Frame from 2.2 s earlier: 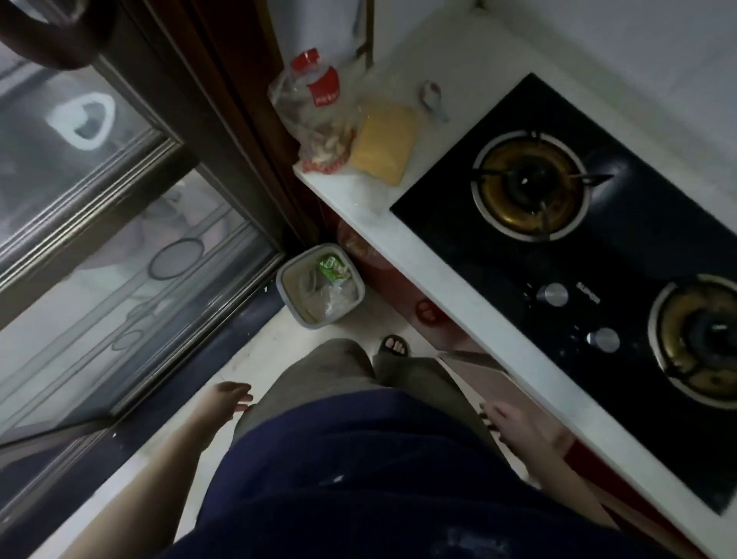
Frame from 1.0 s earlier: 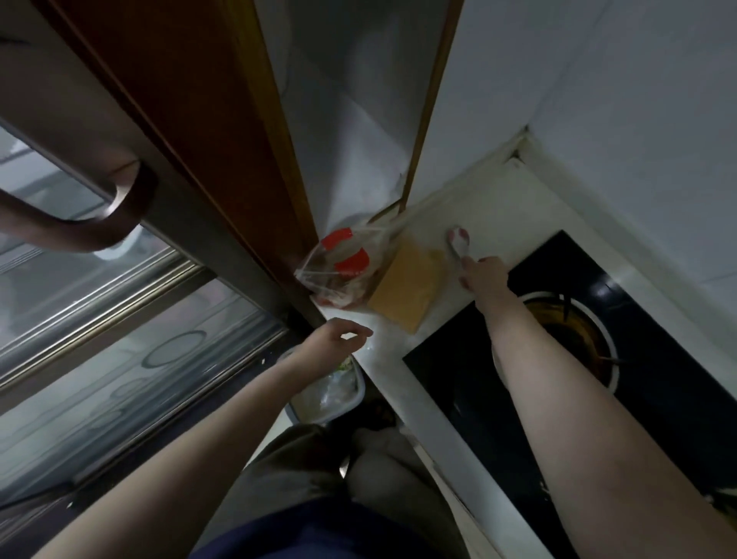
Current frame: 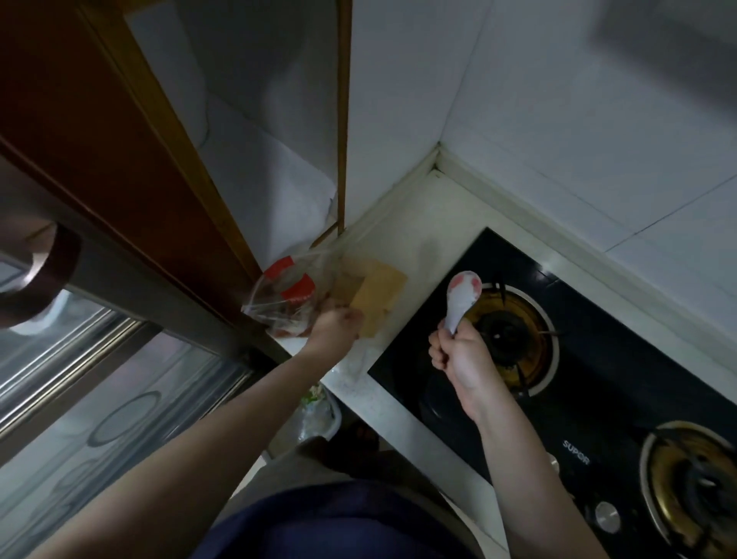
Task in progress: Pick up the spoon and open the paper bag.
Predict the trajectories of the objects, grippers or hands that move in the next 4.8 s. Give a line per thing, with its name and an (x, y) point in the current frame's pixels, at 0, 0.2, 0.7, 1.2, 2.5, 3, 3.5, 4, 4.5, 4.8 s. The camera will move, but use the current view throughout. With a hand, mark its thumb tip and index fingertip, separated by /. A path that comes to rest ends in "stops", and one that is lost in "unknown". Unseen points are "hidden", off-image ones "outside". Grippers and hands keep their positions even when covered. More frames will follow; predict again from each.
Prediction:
white spoon with red pattern: (459, 301) (431, 296) (357, 342) (329, 388) (336, 387) (353, 372) (322, 391) (337, 376) (323, 383) (349, 361)
brown paper bag: (373, 295) (371, 324) (323, 385) (303, 404) (324, 405) (326, 392) (327, 416) (325, 412) (323, 407) (333, 398)
left hand: (356, 314)/(357, 327) (343, 338)/(351, 350) (304, 378)/(289, 373) (286, 381)/(286, 387) (323, 379)/(325, 400) (330, 384)/(322, 406) (310, 399)/(314, 409) (305, 396)/(299, 412) (316, 415)/(310, 424) (343, 424)/(314, 397)
right hand: (440, 331)/(437, 332) (402, 317)/(411, 306) (340, 360)/(366, 383) (314, 402)/(330, 427) (316, 402)/(343, 430) (333, 394)/(351, 416) (328, 413)/(352, 434) (327, 399)/(350, 421) (328, 411)/(344, 426) (351, 412)/(344, 412)

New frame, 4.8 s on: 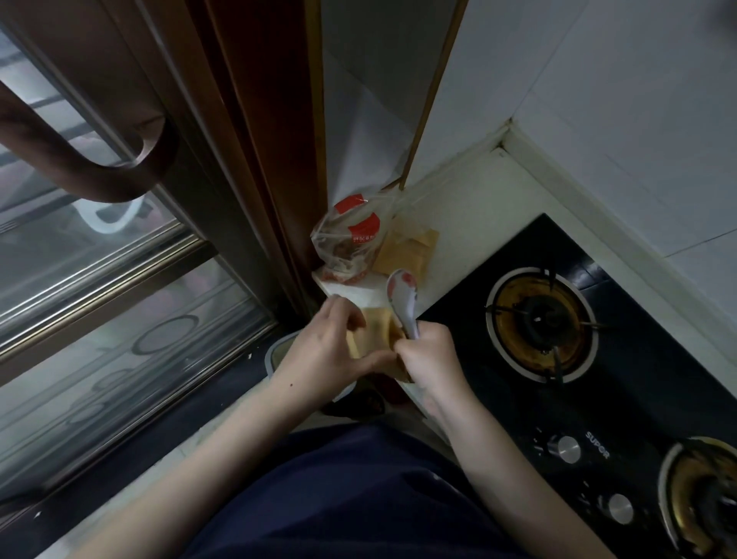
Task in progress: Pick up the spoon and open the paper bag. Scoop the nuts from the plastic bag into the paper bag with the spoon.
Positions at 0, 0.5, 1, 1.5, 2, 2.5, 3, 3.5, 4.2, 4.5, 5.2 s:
white spoon with red pattern: (404, 302) (401, 294) (390, 197) hidden hidden hidden hidden hidden (401, 255) (409, 254) (418, 241)
brown paper bag: (378, 338) (364, 339) (317, 307) (306, 307) (320, 306) (341, 298) (340, 300) (334, 306) (373, 304) (374, 305) (362, 285)
clear plastic bag of nuts with red label: (352, 236) (352, 236) (352, 236) (348, 239) (372, 235) (383, 258) (379, 271) (380, 272) (410, 251) (409, 255) (393, 260)
left hand: (392, 356)/(367, 328) (382, 367)/(357, 313) (349, 328)/(316, 277) (341, 328)/(306, 279) (350, 326)/(318, 279) (368, 318)/(336, 271) (364, 319)/(334, 273) (359, 325)/(330, 283) (399, 324)/(378, 286) (400, 323)/(380, 287) (391, 305)/(367, 262)
right hand: (396, 352)/(390, 350) (370, 330)/(369, 334) (412, 200)/(414, 198) (366, 201)/(375, 209) (389, 209)/(396, 202) (400, 209)/(404, 212) (385, 242)/(394, 251) (379, 258)/(391, 254) (420, 243)/(403, 250) (426, 222)/(427, 231) (451, 221)/(451, 232)

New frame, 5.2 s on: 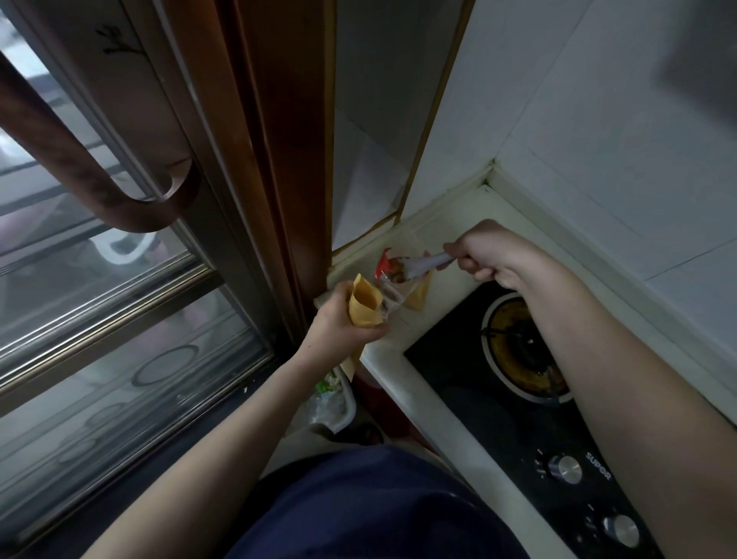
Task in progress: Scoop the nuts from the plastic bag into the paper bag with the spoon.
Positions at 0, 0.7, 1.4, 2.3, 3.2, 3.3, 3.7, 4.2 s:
white spoon with red pattern: (416, 266) (407, 273) (383, 262) hidden hidden hidden hidden (389, 287)
brown paper bag: (365, 308) (356, 296) (354, 299) (339, 305) (335, 318) (337, 319) (346, 330) (357, 339)
clear plastic bag of nuts with red label: (393, 285) (386, 288) (386, 288) (377, 291) (378, 292) (376, 294) (379, 290) (386, 282)
left hand: (393, 325)/(369, 287) (384, 311)/(356, 276) (382, 313)/(353, 277) (364, 319)/(335, 288) (357, 333)/(330, 300) (357, 334)/(329, 298) (365, 347)/(345, 310) (377, 357)/(361, 325)
right hand: (445, 248)/(445, 258) (440, 257)/(439, 265) (409, 243)/(415, 250) (387, 264)/(393, 270) (395, 263)/(397, 267) (383, 269)/(388, 271) (387, 271)/(394, 267) (408, 273)/(405, 270)

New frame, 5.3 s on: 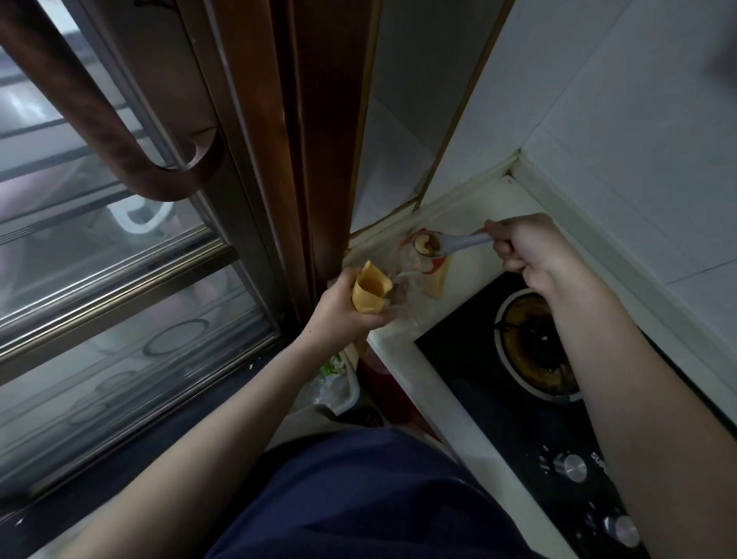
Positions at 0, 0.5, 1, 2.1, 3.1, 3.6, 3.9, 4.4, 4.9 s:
white spoon with red pattern: (447, 243) (413, 262) (439, 239) hidden hidden (409, 260) (422, 252) (433, 246) (437, 249)
brown paper bag: (370, 294) (378, 292) (371, 291) (354, 300) (377, 327) (377, 321) (375, 319) (376, 311) (377, 303)
clear plastic bag of nuts with red label: (410, 274) (410, 274) (410, 274) (386, 276) (396, 276) (401, 268) stops
left hand: (397, 312)/(373, 275) (406, 311)/(380, 274) (398, 309)/(371, 276) (377, 316)/(349, 281) (392, 351)/(379, 294) (394, 344)/(380, 297) (395, 341)/(379, 299) (399, 334)/(382, 293) (401, 324)/(380, 285)
right hand: (483, 224)/(479, 234) (442, 233)/(449, 261) (479, 210)/(476, 227) (407, 272)/(411, 279) (426, 256)/(424, 270) (429, 236)/(430, 248) (447, 235)/(447, 242) (467, 233)/(467, 237) (472, 235)/(474, 241)

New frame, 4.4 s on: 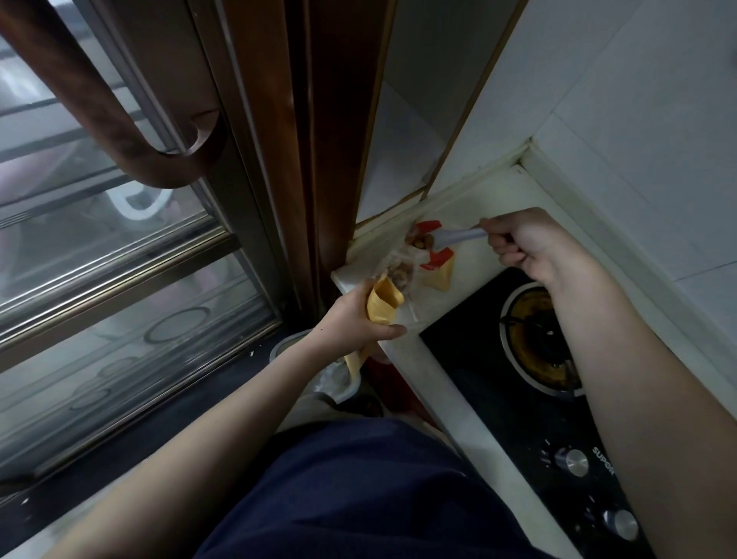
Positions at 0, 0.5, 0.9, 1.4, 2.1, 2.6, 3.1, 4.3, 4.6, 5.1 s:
white spoon with red pattern: (442, 239) (446, 242) (444, 243) (412, 259) (440, 228) hidden hidden (409, 248) (415, 248) (429, 244)
brown paper bag: (382, 304) (383, 296) (385, 286) (384, 287) (368, 284) (359, 289) (357, 297) (375, 319) (374, 313) (371, 310)
clear plastic bag of nuts with red label: (412, 263) (412, 263) (412, 263) (412, 263) (412, 263) (397, 268) (389, 271) (401, 260) stops
left hand: (405, 328)/(388, 286) (408, 319)/(387, 278) (410, 307)/(388, 265) (409, 309)/(389, 265) (392, 302)/(366, 263) (382, 308)/(357, 269) (379, 317)/(353, 273) (395, 342)/(379, 302) (395, 335)/(378, 290) (395, 331)/(372, 285)
right hand: (478, 226)/(478, 230) (483, 229)/(485, 235) (483, 225)/(479, 233) (445, 235)/(432, 245) (468, 204)/(469, 222) (420, 253)/(420, 262) (415, 262)/(421, 268) (416, 238)/(419, 241) (431, 223)/(434, 233) (456, 224)/(456, 231)

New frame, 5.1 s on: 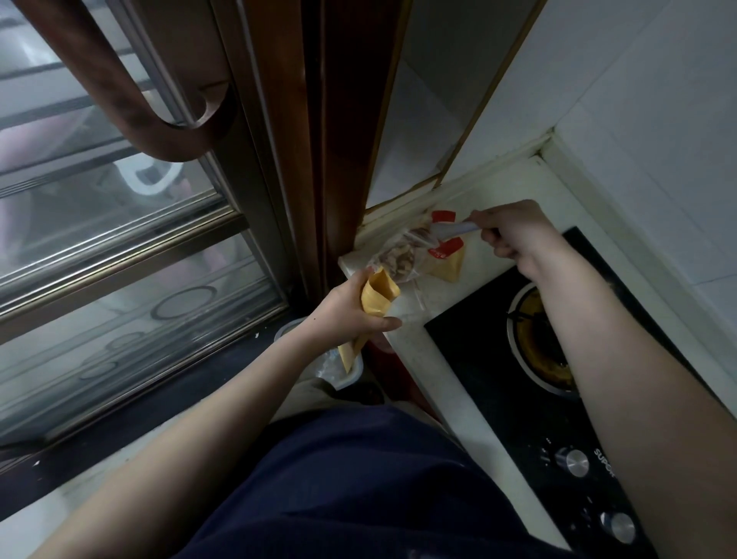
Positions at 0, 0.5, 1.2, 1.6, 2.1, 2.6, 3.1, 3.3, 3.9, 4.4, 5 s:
white spoon with red pattern: (440, 233) (461, 227) (449, 245) (422, 265) (428, 248) (452, 220) hidden hidden hidden hidden (422, 234)
brown paper bag: (377, 297) (378, 299) (385, 291) (386, 290) (381, 288) (373, 287) (362, 289) (358, 289) (362, 298) stops
clear plastic bag of nuts with red label: (412, 250) (412, 250) (412, 250) (412, 250) (412, 250) (412, 250) (398, 257) (392, 260) (396, 255) (405, 250) (405, 247)
left hand: (399, 320)/(379, 272) (401, 321)/(380, 272) (407, 316)/(388, 270) (411, 313)/(390, 270) (406, 311)/(386, 267) (398, 308)/(376, 265) (386, 310)/(364, 268) (382, 311)/(359, 266) (385, 323)/(366, 279) (387, 327)/(370, 282) (387, 320)/(371, 277)
right hand: (469, 213)/(469, 221) (497, 217)/(492, 222) (488, 223)/(484, 236) (451, 237)/(447, 257) (460, 224)/(453, 221) (475, 200)/(472, 211) (425, 238)/(430, 252) (418, 251)/(414, 258) (419, 233)/(432, 250) (429, 227)/(437, 239) (441, 206)/(448, 214)

